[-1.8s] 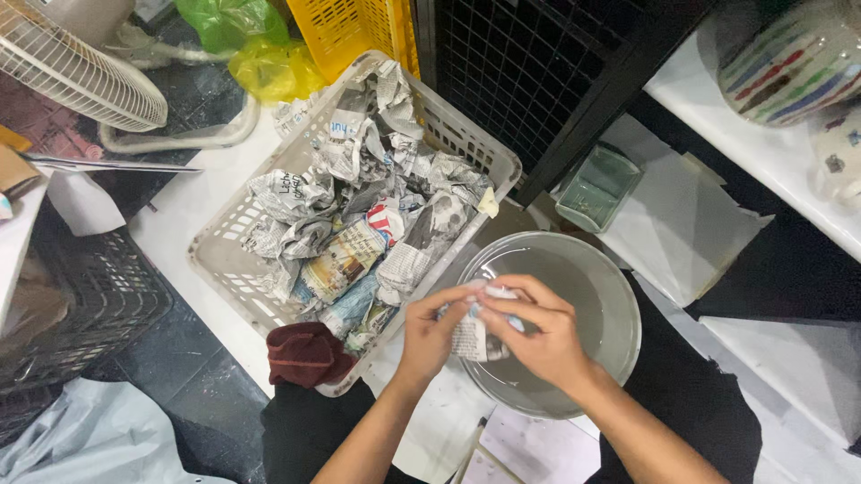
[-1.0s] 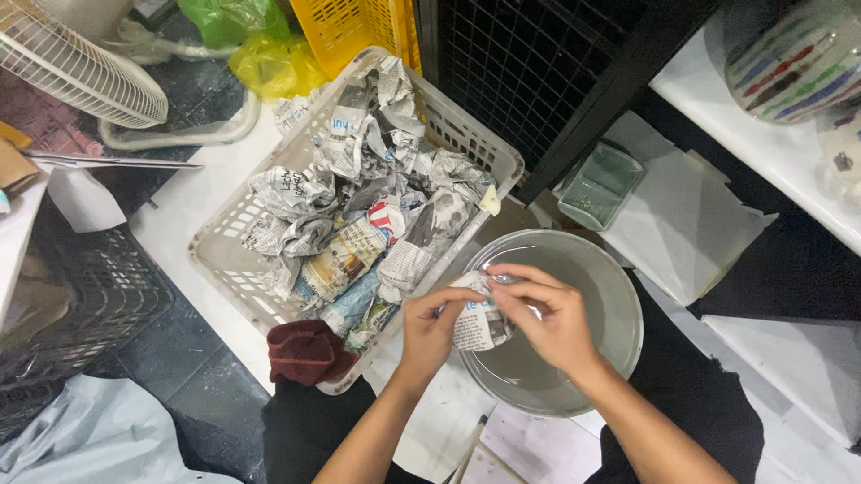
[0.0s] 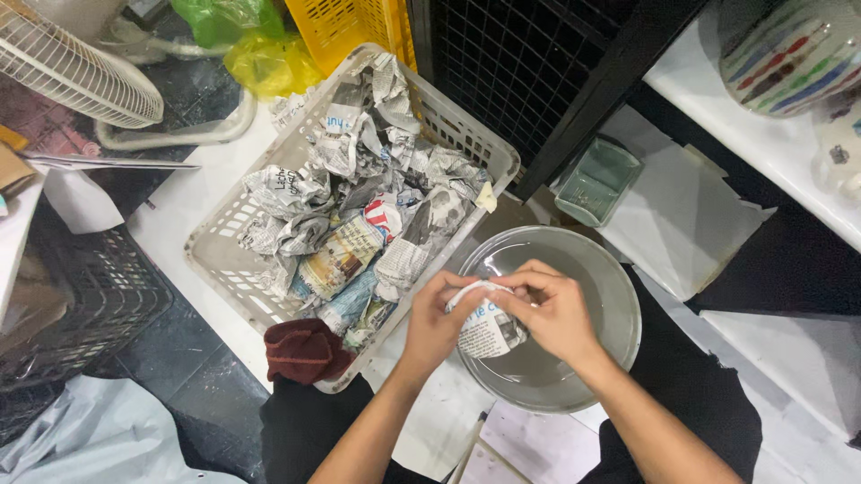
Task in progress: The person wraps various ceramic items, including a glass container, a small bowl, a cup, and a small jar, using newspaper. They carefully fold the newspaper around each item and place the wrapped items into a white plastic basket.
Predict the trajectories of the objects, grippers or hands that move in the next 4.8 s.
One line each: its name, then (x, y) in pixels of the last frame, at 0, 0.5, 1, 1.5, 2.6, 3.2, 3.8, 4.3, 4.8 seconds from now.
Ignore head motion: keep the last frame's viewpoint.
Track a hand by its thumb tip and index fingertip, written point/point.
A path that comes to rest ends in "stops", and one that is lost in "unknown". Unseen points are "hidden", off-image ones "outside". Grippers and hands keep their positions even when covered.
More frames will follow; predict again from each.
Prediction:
small newspaper-wrapped ceramic bundle: (487, 323) (479, 309) (497, 290) (501, 298) (458, 244) (441, 172) (437, 176) (406, 166) (406, 166)
left hand: (480, 295)/(476, 285) (470, 290)/(466, 288) (468, 294)/(477, 272) (472, 319)/(470, 301) (441, 241)/(438, 231) (425, 183)/(431, 170) (426, 220)/(429, 187) (439, 212)/(441, 194) (454, 257)/(453, 253)
right hand: (493, 296)/(491, 280) (499, 279)/(491, 278) (519, 264)/(518, 254) (523, 263)/(512, 265) (473, 218)/(471, 208) (451, 188)/(458, 186) (457, 198)/(461, 193) (418, 161)/(433, 176) (411, 142)/(428, 120)

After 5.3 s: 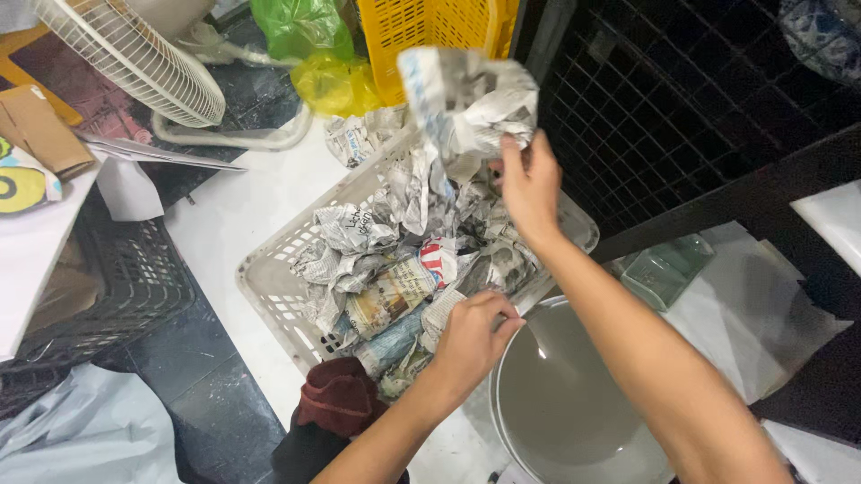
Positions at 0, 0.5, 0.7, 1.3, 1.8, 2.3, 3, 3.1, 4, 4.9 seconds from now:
newspaper sheet with blue headline: (471, 102) (585, 157) (611, 203) (550, 333) (556, 389) (546, 359) (578, 331) (570, 327) (609, 365) (592, 354)
left hand: (520, 322)/(513, 315) (520, 307)/(502, 302) (513, 286)/(500, 256) (517, 350)/(520, 329) (549, 407)/(529, 389) (534, 388)/(523, 339) (535, 386)/(486, 322) (521, 378)/(542, 362) (561, 416)/(562, 367) (561, 430)/(570, 357)
right hand: (505, 141)/(505, 140) (609, 214)/(598, 198) (638, 255)/(616, 239) (647, 389)/(642, 315) (570, 380)/(583, 381) (590, 400)/(606, 367) (618, 373)/(610, 349) (599, 389)/(580, 361) (629, 414)/(637, 357) outside

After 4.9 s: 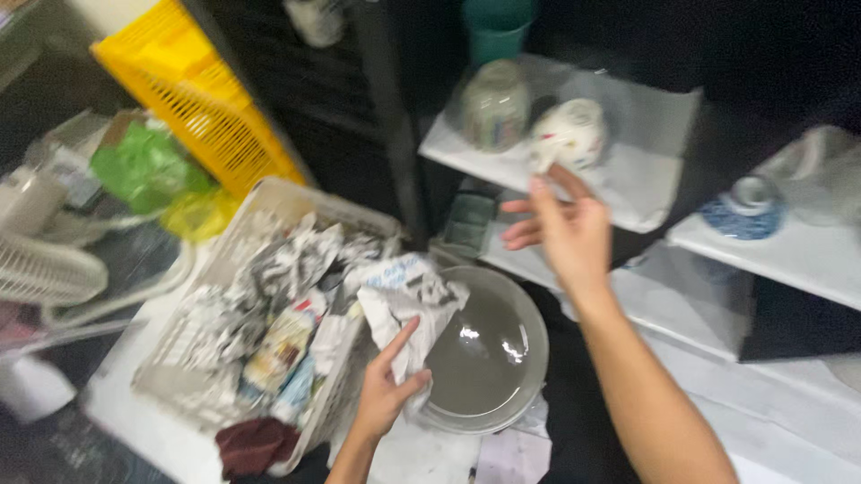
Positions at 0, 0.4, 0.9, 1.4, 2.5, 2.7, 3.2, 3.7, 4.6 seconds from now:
newspaper sheet with blue headline: (408, 309) (471, 293) (450, 289) (376, 271) (337, 296) (334, 300) (328, 308) (353, 299) (367, 286)
white cup with colorful motifs: (569, 136) (555, 142) (579, 134) (408, 261) (359, 330) (359, 331) (361, 333) (373, 340) (365, 331)
left hand: (427, 379)/(415, 323) (476, 332)/(461, 291) (468, 325)/(456, 279) (381, 329)/(327, 284) (323, 325)/(348, 313) (359, 356)/(357, 317) (377, 363)/(363, 315) (371, 370)/(375, 320) (364, 359)/(365, 317)
right hand: (538, 179)/(545, 159) (558, 172)/(535, 186) (583, 193)/(558, 203) (451, 301)/(438, 313) (409, 343)/(416, 351) (408, 344)/(416, 349) (412, 339)/(419, 346) (421, 309)/(406, 305) (435, 345)/(411, 322)

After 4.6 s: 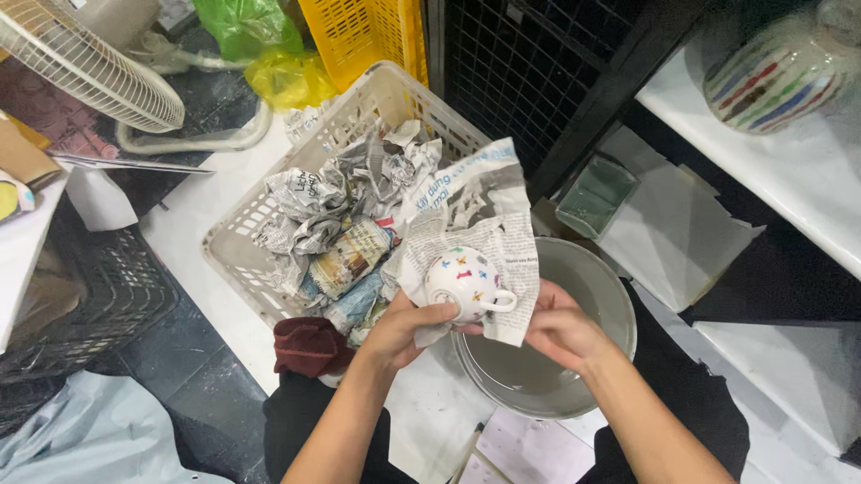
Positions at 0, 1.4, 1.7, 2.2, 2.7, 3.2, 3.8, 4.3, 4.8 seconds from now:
newspaper sheet with blue headline: (468, 231) (470, 237) (466, 239) (487, 248) (485, 242) (478, 255) (520, 234) (483, 253) (480, 305)
white cup with colorful motifs: (463, 282) (483, 281) (482, 284) (497, 307) (494, 304) (489, 293) (516, 272) (488, 296) hidden
left hand: (451, 311)/(455, 263) (474, 294)/(477, 265) (472, 291)/(486, 273) (472, 311)/(493, 290) (478, 312)/(487, 280) (475, 295)/(480, 275) (491, 334)/(472, 259) (491, 322)/(486, 275) (480, 313)/(478, 293)
right hand: (525, 319)/(500, 284) (520, 291)/(520, 259) (516, 303)/(506, 281) (523, 339)/(522, 272) (500, 338)/(508, 278) (490, 307)/(499, 273) (554, 267)/(544, 250) (514, 294)/(502, 275) (496, 302)/(496, 275)

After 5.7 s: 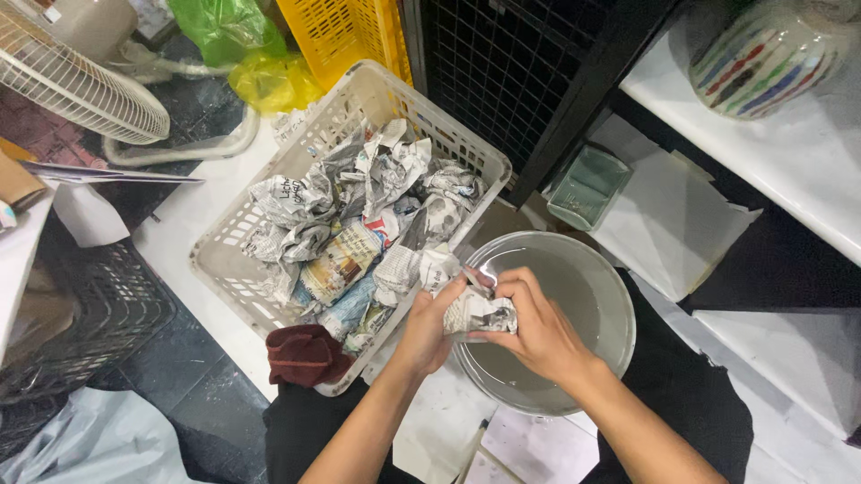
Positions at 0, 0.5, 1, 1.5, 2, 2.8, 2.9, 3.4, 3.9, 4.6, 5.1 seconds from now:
newspaper sheet with blue headline: (472, 302) (471, 299) (481, 304) (476, 303) (469, 300) (491, 323) (492, 326) (484, 314) (482, 324) (485, 306) (487, 316)
left hand: (460, 280)/(478, 280) (460, 280)/(474, 276) (483, 304)/(489, 287) (457, 281)/(479, 278) (452, 276)/(474, 272) (484, 302)/(494, 280) (486, 300)/(502, 283) (471, 282)/(489, 269) (461, 296)/(475, 282) (447, 289)/(471, 274) (454, 295)/(481, 280)
right hand: (476, 338)/(500, 295) (486, 300)/(504, 301) (491, 289)/(509, 284) (526, 262)/(496, 254) (496, 286)/(494, 270) (499, 282)/(493, 265) (500, 282)/(491, 276) (502, 287)/(493, 256) (503, 305)/(482, 290) (514, 283)/(503, 249) (510, 275)/(503, 276)

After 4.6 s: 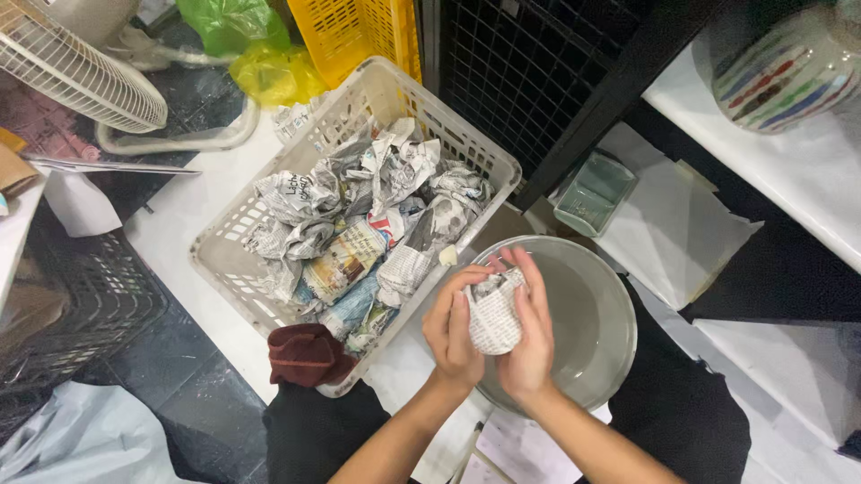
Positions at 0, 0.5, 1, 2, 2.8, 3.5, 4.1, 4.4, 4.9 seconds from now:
newspaper sheet with blue headline: (494, 312) (495, 322) (489, 321) (479, 308) (416, 187) (413, 210) (413, 215) (407, 212) hidden
left hand: (457, 293)/(481, 279) (465, 301)/(492, 286) (457, 295)/(459, 241) (458, 276)/(483, 270) (401, 251)/(392, 229) (406, 268)/(395, 247) (418, 273)/(398, 250) stops
right hand: (524, 289)/(513, 254) (517, 280)/(510, 281) (517, 278)/(497, 278) (500, 273)/(491, 263) (409, 168)/(411, 164) (400, 202)/(402, 200) (410, 215)/(407, 195) (398, 218)/(395, 181) (343, 232)/(321, 166)

